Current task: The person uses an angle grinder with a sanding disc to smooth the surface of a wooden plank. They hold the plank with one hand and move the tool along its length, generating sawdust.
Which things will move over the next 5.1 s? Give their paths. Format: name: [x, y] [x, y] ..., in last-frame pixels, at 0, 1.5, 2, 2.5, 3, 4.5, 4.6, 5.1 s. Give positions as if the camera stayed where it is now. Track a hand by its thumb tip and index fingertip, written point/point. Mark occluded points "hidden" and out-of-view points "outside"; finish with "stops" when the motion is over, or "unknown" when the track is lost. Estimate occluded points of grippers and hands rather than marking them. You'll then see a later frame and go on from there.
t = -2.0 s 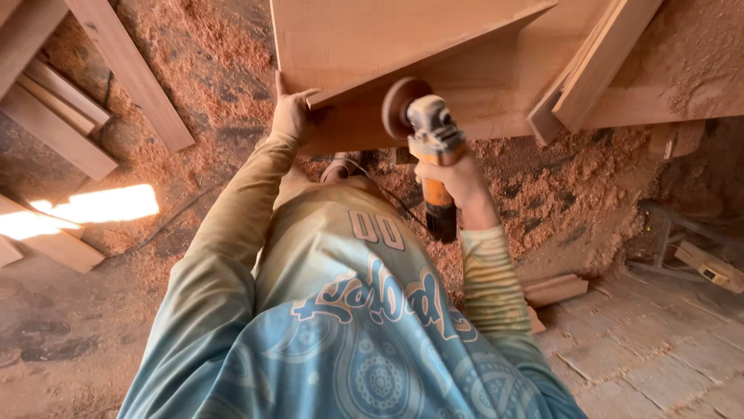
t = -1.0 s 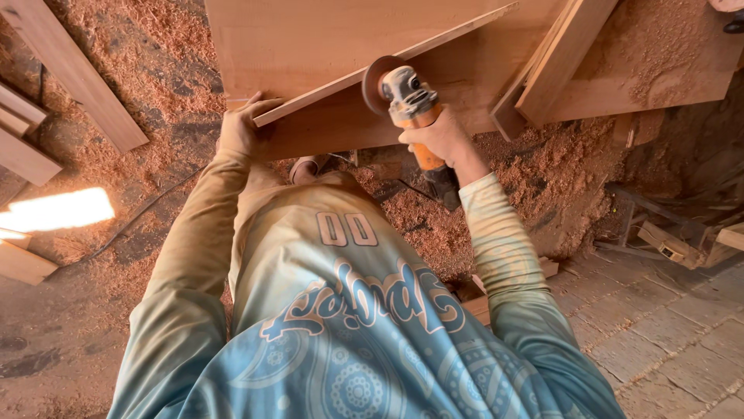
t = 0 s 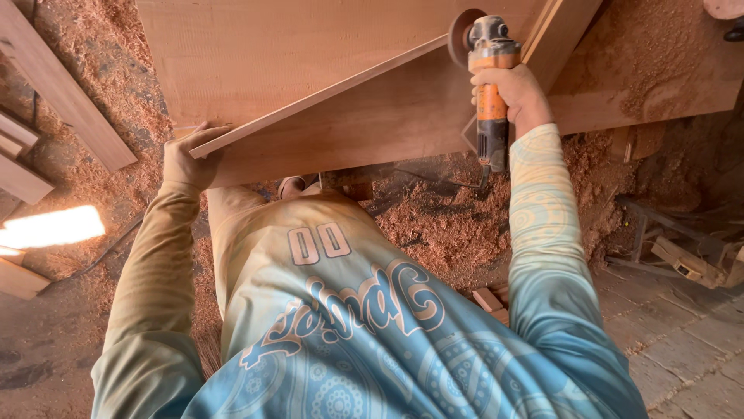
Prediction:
orange angle grinder with sanding disc: [492, 84] [266, 151] [271, 157] [368, 124] [455, 99] [283, 181] [273, 179] [352, 156]
light wooden plank: [331, 90] [321, 73] [321, 69] [337, 74] [340, 80] [335, 77] [333, 75] [335, 84]
left hand: [224, 142]/[226, 128] [237, 145]/[230, 114] [236, 145]/[225, 110] [225, 136]/[231, 111] [229, 132]/[233, 116] [246, 144]/[242, 109] [246, 137]/[242, 107] [243, 144]/[242, 110]
right hand: [475, 80]/[477, 69] [254, 173]/[262, 156] [258, 175]/[268, 156] [353, 139]/[357, 126] [438, 104]/[440, 90] [269, 200]/[276, 181] [262, 202]/[271, 181] [336, 171]/[340, 152]

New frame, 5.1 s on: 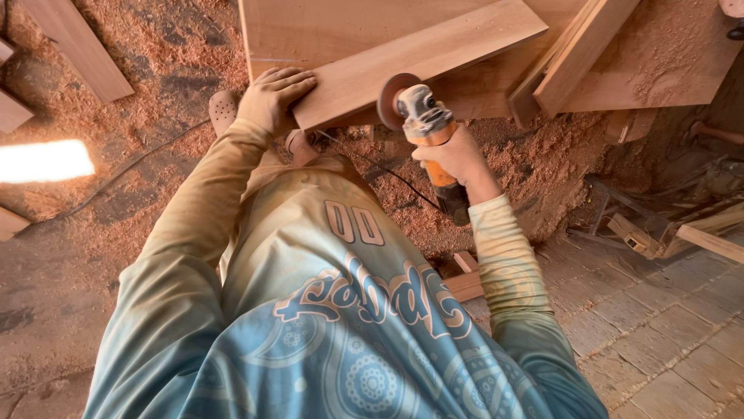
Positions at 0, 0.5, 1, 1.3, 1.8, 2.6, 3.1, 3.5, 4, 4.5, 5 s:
orange angle grinder with sanding disc: [432, 142] [530, 110] [568, 80] [511, 107] [382, 138] [439, 139] [567, 97] [573, 87] [528, 112] [423, 97] [386, 102]
light wooden plank: [416, 62] [419, 71] [415, 66] [415, 62] [421, 46] [414, 62] [422, 70] [411, 48] [219, 30] outside outside
left hand: [306, 112]/[315, 76] [297, 111]/[312, 87] [291, 113]/[309, 84] [298, 119]/[303, 84] [314, 117]/[309, 72] [296, 103]/[309, 74] [298, 112]/[317, 85] [313, 118]/[304, 107] [185, 192]/[176, 169] outside outside
right hand: [415, 155]/[419, 136] [515, 111]/[515, 98] [559, 78]/[555, 65] [495, 111]/[494, 92] [368, 159]/[370, 141] [423, 150]/[426, 138] [550, 96]/[552, 87] [571, 83]/[565, 75] [527, 115]/[515, 108] [418, 97]/[407, 83] [380, 112]/[371, 88]

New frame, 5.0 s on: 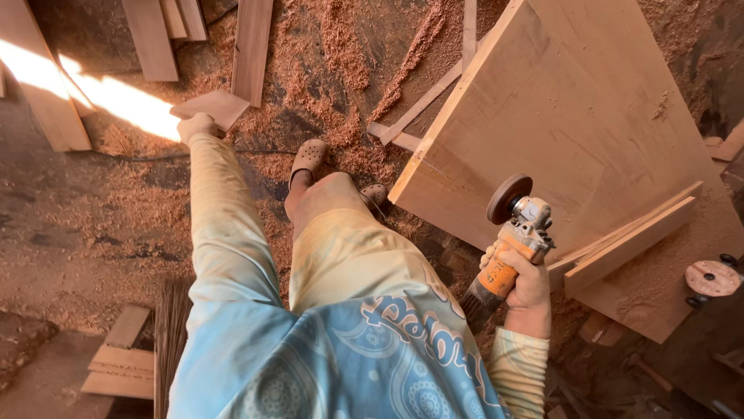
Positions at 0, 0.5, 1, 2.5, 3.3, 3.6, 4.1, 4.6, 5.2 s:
orange angle grinder with sanding disc: [511, 250] [502, 261] [509, 298] [551, 403] [526, 297] [503, 274] [507, 261] [522, 300] [530, 321]
light wooden plank: [212, 108] [236, 15] stops
darker brown wooden plank: [625, 226] [625, 226] [625, 226] [634, 275] [465, 159] [468, 165] [463, 164] [486, 191] [475, 193]
left hand: [206, 122]/[191, 116] [253, 125]/[244, 107] [306, 189]/[294, 193] [593, 275]/[589, 269] [380, 138]/[375, 134] [388, 140]/[385, 134] [381, 156]/[377, 141] [419, 148]/[428, 138] [403, 186]/[405, 176]
right hand: [505, 254]/[504, 235] [495, 266]/[493, 252] [504, 296]/[508, 278] [554, 398]/[556, 390] [519, 296]/[523, 284] [497, 272]/[501, 260] [498, 258]/[501, 246] [515, 298]/[516, 291] [522, 320]/[528, 306]

